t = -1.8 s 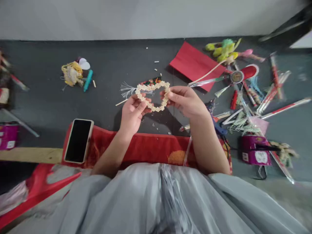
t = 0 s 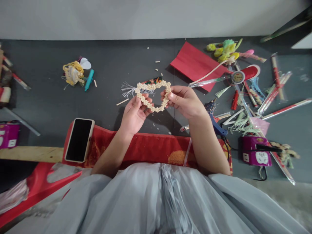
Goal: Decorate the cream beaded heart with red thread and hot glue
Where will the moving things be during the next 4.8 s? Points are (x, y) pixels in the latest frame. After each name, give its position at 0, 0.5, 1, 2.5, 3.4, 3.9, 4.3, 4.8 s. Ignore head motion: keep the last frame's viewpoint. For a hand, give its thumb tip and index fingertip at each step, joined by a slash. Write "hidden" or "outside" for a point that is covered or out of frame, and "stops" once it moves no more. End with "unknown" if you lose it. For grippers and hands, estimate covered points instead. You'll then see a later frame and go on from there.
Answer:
left hand: (142, 93)/(146, 96) (149, 97)/(148, 96) (152, 100)/(152, 99) (147, 98)/(148, 96) (145, 98)/(149, 96) (143, 97)/(147, 95) (142, 96)/(143, 89) (141, 96)/(137, 88)
right hand: (167, 95)/(162, 96) (160, 89)/(161, 99) (155, 98)/(160, 99) (164, 100)/(157, 101) (166, 101)/(160, 101) (162, 115)/(156, 106) (164, 110)/(159, 107) (158, 115)/(157, 108)

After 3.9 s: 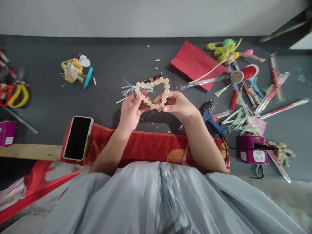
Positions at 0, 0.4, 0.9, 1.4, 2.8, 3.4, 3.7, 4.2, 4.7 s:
cream beaded heart: (154, 93) (153, 93) (152, 93) (151, 98) (152, 94) (152, 96) (152, 96) (151, 94) (147, 111)
left hand: (143, 94)/(146, 93) (142, 93)/(142, 87) (141, 94)/(137, 86) (144, 94)/(143, 95) (148, 97)/(142, 94) (149, 98)/(143, 93) (148, 98)/(143, 94) (144, 94)/(142, 95) (142, 92)/(145, 101)
right hand: (162, 112)/(156, 104) (164, 108)/(159, 105) (157, 113)/(156, 106) (161, 111)/(157, 107) (162, 82)/(157, 97) (159, 84)/(157, 97) (160, 84)/(157, 98) (154, 106)/(153, 101) (155, 102)/(151, 105)

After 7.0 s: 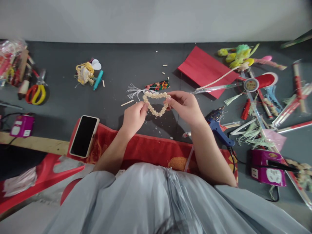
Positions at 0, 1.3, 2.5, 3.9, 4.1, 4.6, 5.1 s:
cream beaded heart: (157, 103) (163, 99) (162, 102) stops
left hand: (146, 104)/(145, 113) (137, 94)/(140, 93) (155, 117)/(148, 87) (158, 122)/(146, 88) (158, 123)/(146, 88) (160, 123)/(146, 90) (146, 109)/(145, 92)
right hand: (164, 98)/(162, 98) (178, 91)/(171, 93) (173, 110)/(165, 89) (169, 116)/(165, 86) (169, 117)/(165, 86) (178, 104)/(166, 86) (176, 98)/(164, 88)

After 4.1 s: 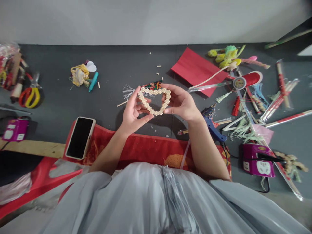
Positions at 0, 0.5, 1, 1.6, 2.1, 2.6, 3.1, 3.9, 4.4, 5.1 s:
left hand: (153, 121)/(139, 89) (155, 121)/(140, 90) (140, 109)/(139, 92) (142, 109)/(141, 94) stops
right hand: (163, 115)/(158, 86) (170, 103)/(159, 85) (168, 97)/(158, 88) (169, 107)/(159, 87) (168, 106)/(159, 87) (168, 107)/(159, 87) (168, 107)/(159, 88) (168, 110)/(159, 87) stops

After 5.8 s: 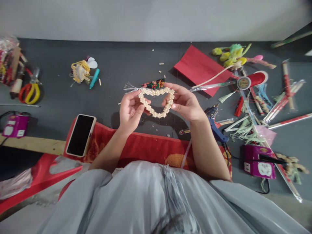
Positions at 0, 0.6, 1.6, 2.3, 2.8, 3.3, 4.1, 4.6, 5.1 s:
left hand: (143, 108)/(139, 92) (143, 109)/(139, 93) (143, 107)/(140, 92) (143, 110)/(139, 94) (143, 111)/(138, 94) (144, 113)/(138, 94) (154, 122)/(140, 89) (157, 117)/(139, 88) (156, 117)/(141, 88)
right hand: (170, 109)/(161, 84) (171, 108)/(161, 85) (171, 109)/(159, 93) (171, 112)/(160, 95) (171, 110)/(161, 99) (169, 109)/(160, 96) (170, 106)/(165, 102) (165, 102)/(163, 85) (161, 110)/(161, 86)

